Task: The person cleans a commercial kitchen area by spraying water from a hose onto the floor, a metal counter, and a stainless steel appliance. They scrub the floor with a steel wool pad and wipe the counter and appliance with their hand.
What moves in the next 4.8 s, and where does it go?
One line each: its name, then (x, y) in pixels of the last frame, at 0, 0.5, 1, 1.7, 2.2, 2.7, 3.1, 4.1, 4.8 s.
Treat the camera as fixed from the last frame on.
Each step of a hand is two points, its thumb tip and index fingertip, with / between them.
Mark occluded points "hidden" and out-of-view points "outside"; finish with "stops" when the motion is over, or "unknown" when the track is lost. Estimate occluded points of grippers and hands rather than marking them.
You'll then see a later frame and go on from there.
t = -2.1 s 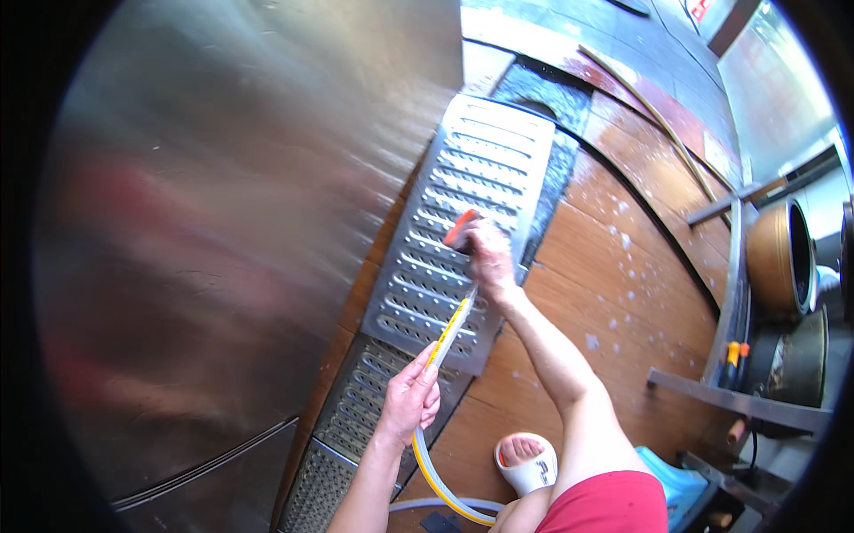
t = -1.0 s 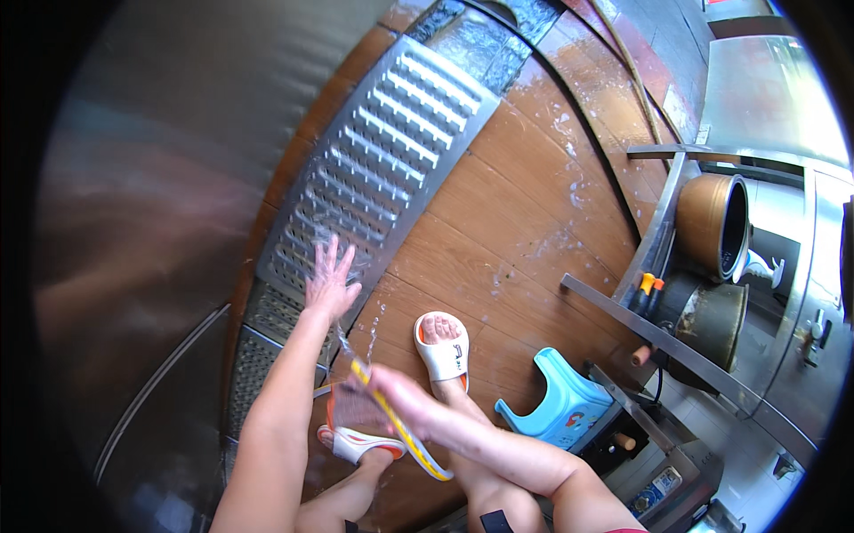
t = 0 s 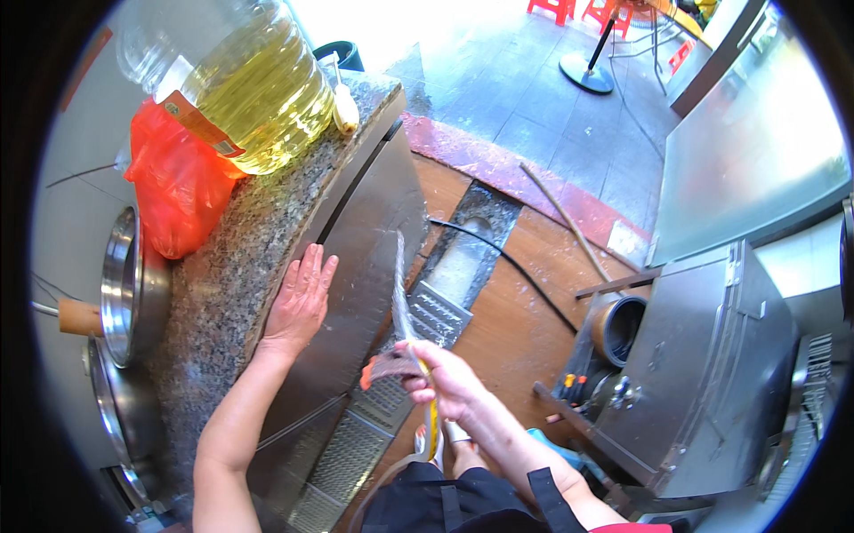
translucent water hose with yellow stripe: (432, 413) (501, 323) (528, 209) (484, 153) (495, 76) (444, 40) (406, 44) (360, 36) (335, 41)
orange and gray scouring pad: (384, 368) (449, 284) (476, 169) (458, 136) (452, 56) (407, 34) (379, 53) (342, 54) (323, 60)
left hand: (322, 291)/(332, 256) (331, 297)/(331, 258) (538, 265)/(532, 276) (499, 175)/(488, 188) (504, 113)/(497, 131) (466, 53)/(465, 70) (420, 36)/(424, 51) (367, 20)/(373, 31) (340, 28)/(348, 37)
right hand: (412, 347)/(398, 351) (462, 251)/(453, 261) (471, 148)/(470, 154) (446, 127)/(453, 122) (444, 50)/(447, 54) (399, 31)/(401, 33) (373, 51)/(375, 48) (336, 49)/(342, 52) (319, 59)/(323, 57)

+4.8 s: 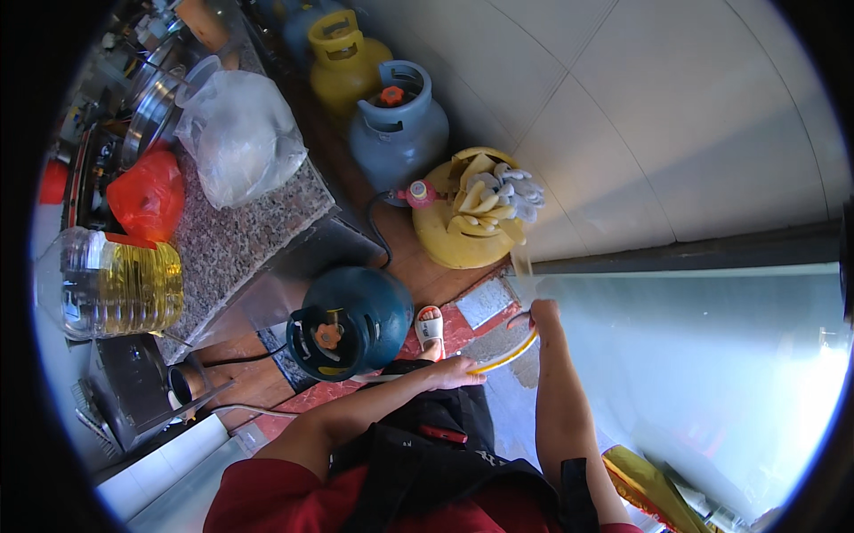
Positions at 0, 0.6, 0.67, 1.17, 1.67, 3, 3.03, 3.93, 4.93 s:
translucent water hose with yellow stripe: (511, 354) (435, 336) (434, 331) (454, 349) (506, 314) (497, 323) (490, 327) (424, 297) (438, 376)
orange and gray scouring pad: (520, 318) (424, 295) (419, 292) (467, 287) (509, 282) (494, 309) (487, 313) hidden (425, 359)
left hand: (485, 381)/(470, 379) (432, 362)/(422, 367) (434, 357)/(423, 362) (446, 368)/(436, 371) (491, 333)/(480, 335) (474, 333)/(467, 337) (465, 339)/(459, 342) (420, 326)/(421, 338) (422, 400)/(416, 406)
right hand: (528, 312)/(525, 320) (433, 274)/(432, 285) (429, 266)/(428, 276) (449, 305)/(447, 312) (520, 264)/(516, 270) (502, 289)/(502, 300) (492, 295)/(493, 306) (407, 254)/(403, 266) (416, 339)/(421, 347)

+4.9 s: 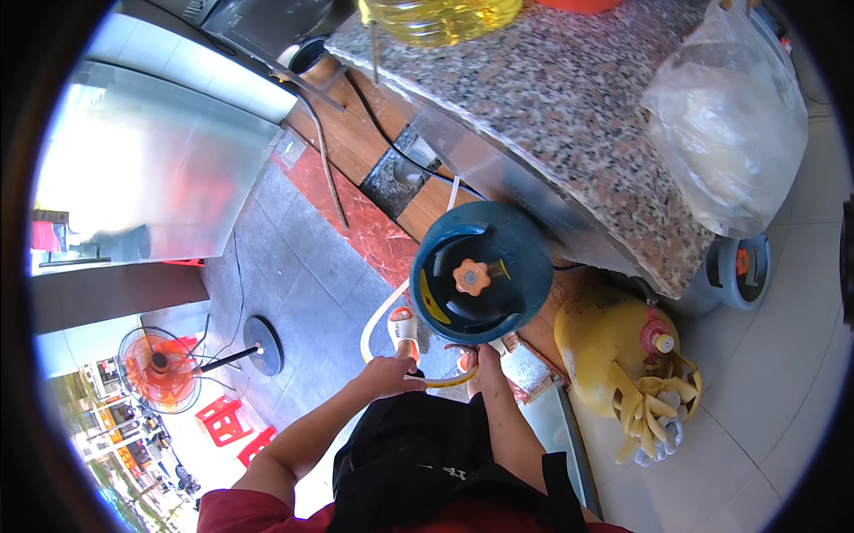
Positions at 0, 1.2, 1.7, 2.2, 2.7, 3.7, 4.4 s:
translucent water hose with yellow stripe: (451, 381) (342, 264) (358, 232) (345, 215) (347, 181) (350, 167) (344, 152)
orange and gray scouring pad: (460, 350) (340, 239) (372, 218) (337, 199) (338, 165) (336, 155) (331, 136)
gray corrugated pipe: (323, 153) (323, 153) (323, 153) (320, 158) (342, 124) (330, 131) (320, 146)
left hand: (424, 388)/(412, 375) (338, 282)/(343, 292) (333, 236)/(342, 238) (342, 196)/(338, 201) (338, 167)/(335, 159) (349, 147)/(349, 146) (340, 174)/(339, 165)
right hand: (479, 333)/(473, 343) (342, 223)/(342, 228) (378, 201)/(378, 207) (342, 187)/(341, 192) (340, 151)/(339, 156) (338, 145)/(338, 149) (329, 122)/(330, 127)

